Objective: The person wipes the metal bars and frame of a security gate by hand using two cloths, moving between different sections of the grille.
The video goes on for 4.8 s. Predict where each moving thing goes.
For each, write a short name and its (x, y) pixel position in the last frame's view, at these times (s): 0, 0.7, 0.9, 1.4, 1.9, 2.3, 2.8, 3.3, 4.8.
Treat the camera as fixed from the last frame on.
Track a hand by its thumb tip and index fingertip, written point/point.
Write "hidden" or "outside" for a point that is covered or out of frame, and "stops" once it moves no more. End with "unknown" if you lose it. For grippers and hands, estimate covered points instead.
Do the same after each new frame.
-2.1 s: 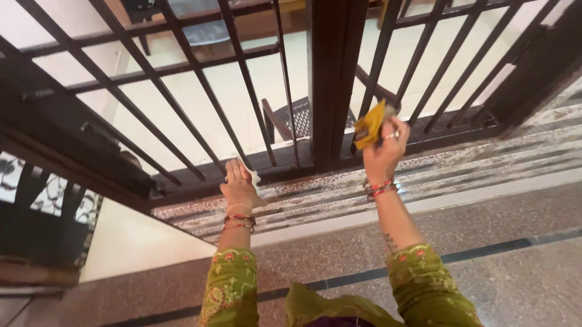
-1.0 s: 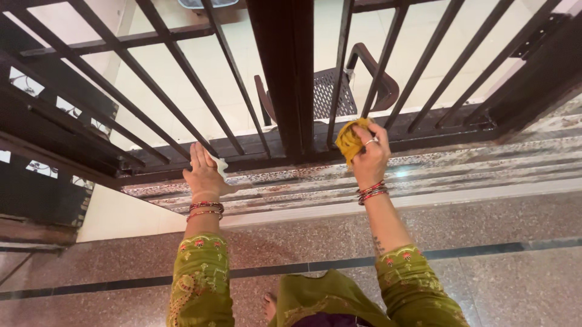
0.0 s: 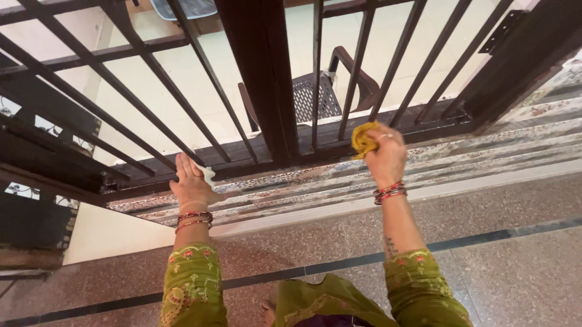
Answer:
yellow cloth: (365, 139) (387, 131) (421, 110) (411, 127) (412, 127) (412, 127) (442, 129) (389, 134) (409, 132)
white cloth: (206, 174) (206, 173) (204, 173) (204, 178) (204, 176) (217, 182) (226, 176) (314, 147) (308, 145)
left hand: (225, 199)/(192, 156) (226, 197)/(193, 157) (225, 197)/(192, 158) (220, 197)/(190, 164) (221, 174)/(192, 156) (230, 176)/(201, 168) (234, 176)/(229, 173) (323, 149)/(319, 136) (322, 165)/(310, 130)
right hand: (374, 147)/(371, 129) (395, 139)/(391, 123) (419, 122)/(428, 100) (413, 132)/(414, 118) (419, 131)/(418, 122) (414, 129)/(418, 123) (453, 132)/(450, 123) (399, 138)/(398, 134) (419, 139)/(417, 120)

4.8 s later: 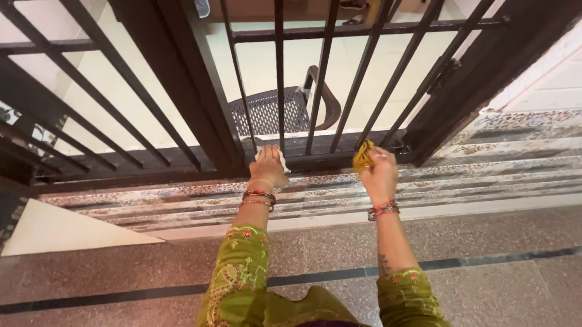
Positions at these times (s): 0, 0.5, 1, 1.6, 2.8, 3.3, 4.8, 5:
yellow cloth: (364, 156) (381, 139) (431, 115) (408, 154) (365, 141) (345, 131) (282, 163) (284, 162)
right hand: (372, 163)/(371, 146) (382, 147)/(385, 130) (432, 126)/(445, 106) (413, 159)/(411, 147) (361, 142)/(366, 134) (344, 137)/(346, 134) (285, 163)/(285, 147) (287, 170)/(283, 154)

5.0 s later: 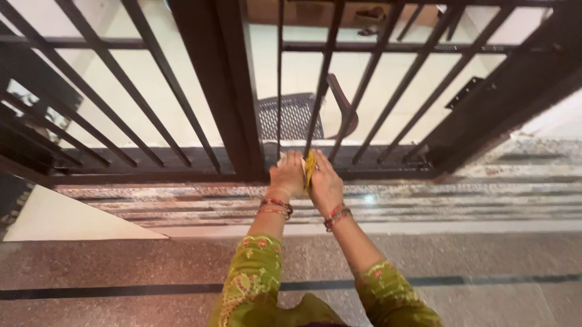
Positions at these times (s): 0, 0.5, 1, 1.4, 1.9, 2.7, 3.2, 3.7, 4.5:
yellow cloth: (310, 168) (328, 166) (366, 149) (362, 170) (409, 153) (391, 171) (420, 171) (435, 173) (337, 180)
right hand: (313, 176)/(310, 160) (338, 172)/(338, 150) (363, 158)/(373, 136) (363, 180)/(371, 155) (406, 162)/(424, 142) (400, 176)/(400, 165) (418, 174)/(420, 161) (430, 182)/(443, 172) (325, 193)/(321, 176)

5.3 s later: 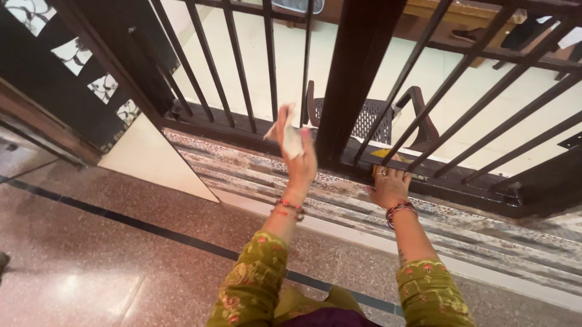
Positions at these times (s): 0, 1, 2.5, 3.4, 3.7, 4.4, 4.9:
yellow cloth: (386, 160) (388, 161) (390, 166) (394, 167) (396, 168) (401, 171) (401, 171)
white cloth: (289, 136) (274, 121) (228, 122) (206, 124) (176, 98) (146, 97) (158, 127)
left hand: (303, 129)/(285, 109) (279, 122)/(269, 99) (225, 119)/(219, 106) (199, 118)/(194, 109) (171, 97)/(158, 84) (146, 99)/(133, 88) (159, 132)/(149, 122)
right hand: (366, 189)/(383, 162) (364, 191)/(387, 171) (365, 194)/(389, 176) (367, 197)/(391, 181) (369, 197)/(393, 180) (375, 200)/(397, 186) (373, 200)/(397, 184)

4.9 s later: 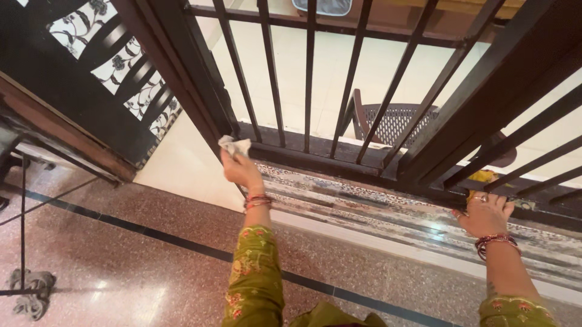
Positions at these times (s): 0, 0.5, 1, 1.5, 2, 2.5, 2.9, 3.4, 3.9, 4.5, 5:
yellow cloth: (484, 182) (482, 181) (484, 184) (436, 193) (399, 169) (422, 137) (402, 162) (407, 148) (409, 135) (378, 152) (381, 146)
white cloth: (236, 146) (306, 164) (369, 173) (373, 176) (369, 156) (374, 158) (376, 154) (376, 151) (384, 161) (345, 127) (353, 145)
left hand: (237, 150)/(227, 141) (302, 154)/(300, 153) (377, 175)/(379, 172) (376, 176)/(378, 165) (363, 164)/(363, 148) (372, 152)/(375, 156) (380, 154)/(382, 149) (377, 155)/(379, 150) (384, 154)/(383, 150) (340, 133)/(337, 126) (347, 144)/(350, 138)
right hand: (451, 213)/(479, 196) (452, 211)/(479, 196) (460, 209)/(478, 198) (434, 207)/(434, 194) (404, 186)/(398, 174) (409, 161)/(416, 142) (406, 175)/(403, 161) (410, 162)/(410, 154) (409, 155)/(411, 141) (383, 167)/(378, 154) (382, 157)/(378, 153)

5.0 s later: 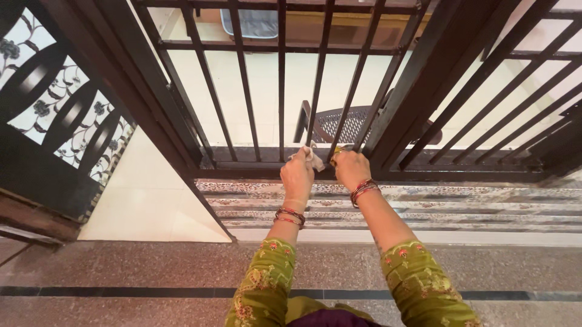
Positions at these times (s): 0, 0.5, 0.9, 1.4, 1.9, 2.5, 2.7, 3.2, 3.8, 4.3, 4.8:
white cloth: (312, 158) (287, 139) (286, 157) (259, 141) (260, 161) (238, 150) (241, 159) (214, 149) (233, 161) (238, 164) (257, 163)
left hand: (306, 158)/(309, 152) (282, 140)/(275, 129) (280, 155)/(279, 150) (256, 142)/(250, 135) (252, 159)/(250, 155) (234, 149)/(230, 146) (237, 160)/(231, 155) (212, 152)/(207, 146) (234, 172)/(229, 156) (240, 177)/(236, 165) (256, 171)/(254, 161)

